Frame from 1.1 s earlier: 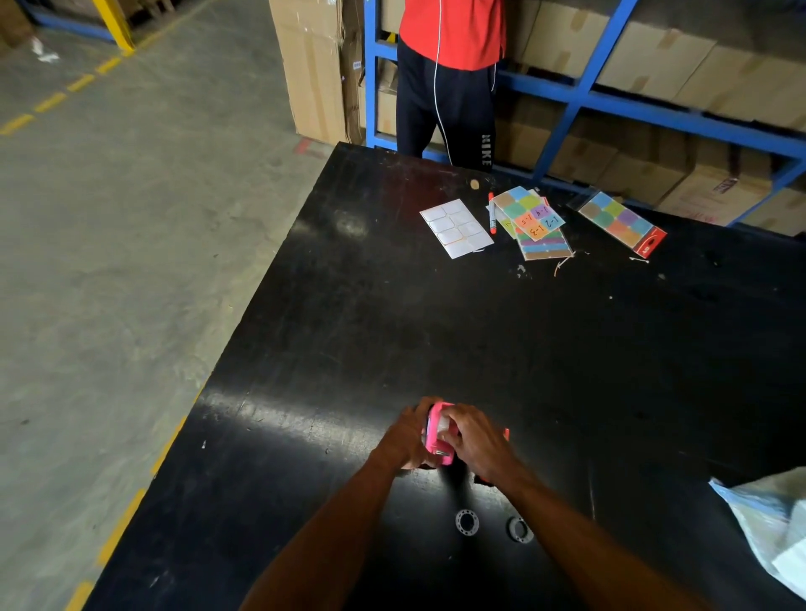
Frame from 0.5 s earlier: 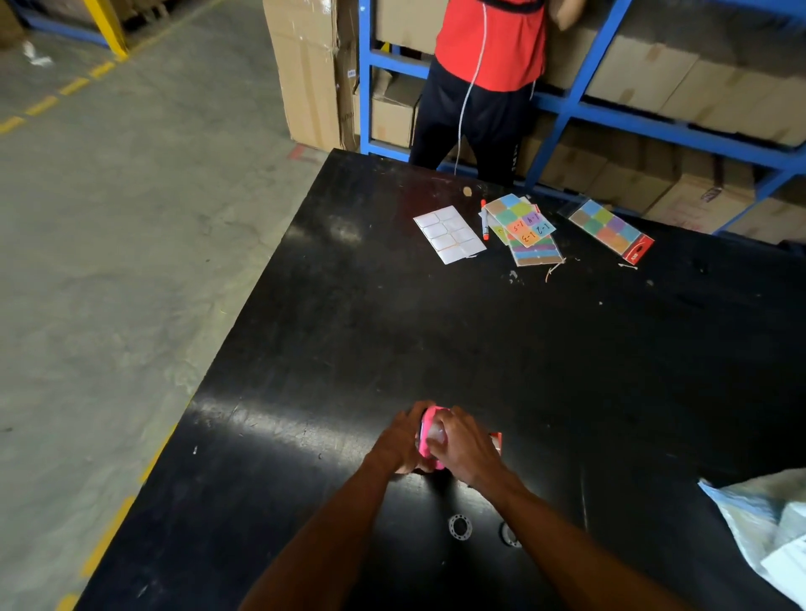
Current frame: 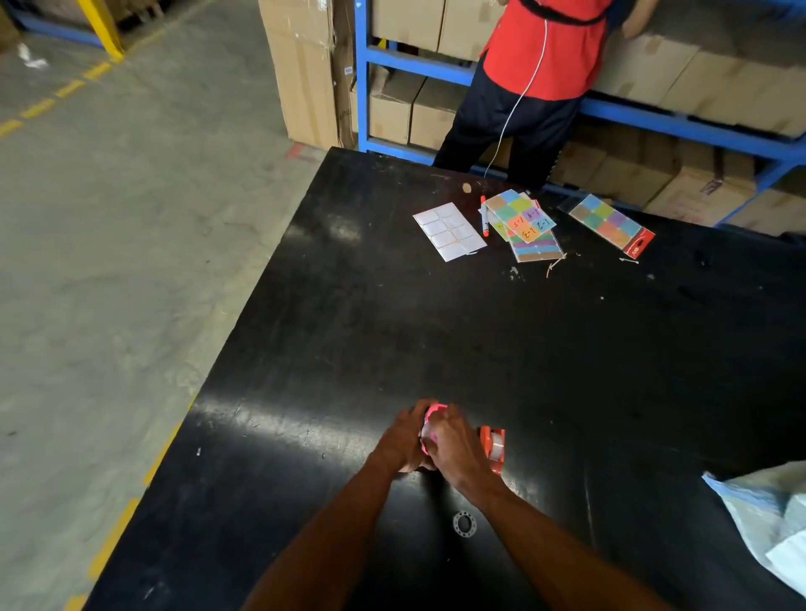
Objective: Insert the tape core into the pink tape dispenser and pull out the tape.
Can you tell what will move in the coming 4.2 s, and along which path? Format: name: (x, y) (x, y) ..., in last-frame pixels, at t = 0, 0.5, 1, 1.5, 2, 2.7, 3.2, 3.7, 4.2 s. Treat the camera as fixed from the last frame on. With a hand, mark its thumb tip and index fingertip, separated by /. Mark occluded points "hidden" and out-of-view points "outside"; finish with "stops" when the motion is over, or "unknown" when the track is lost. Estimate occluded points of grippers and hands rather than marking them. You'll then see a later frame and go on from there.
left hand: (439, 474)/(434, 407) (442, 472)/(439, 404) (443, 471)/(435, 403) (440, 470)/(433, 404) (438, 470)/(434, 404) (439, 471)/(435, 403) (438, 472)/(433, 402) (439, 473)/(434, 401) (456, 459)/(437, 409)
right hand: (429, 440)/(428, 442) (440, 436)/(437, 417) (442, 432)/(440, 418) (438, 438)/(441, 410) (444, 429)/(441, 424) (446, 453)/(443, 457) (435, 466)/(443, 477) (437, 466)/(441, 473) (442, 484)/(436, 478)

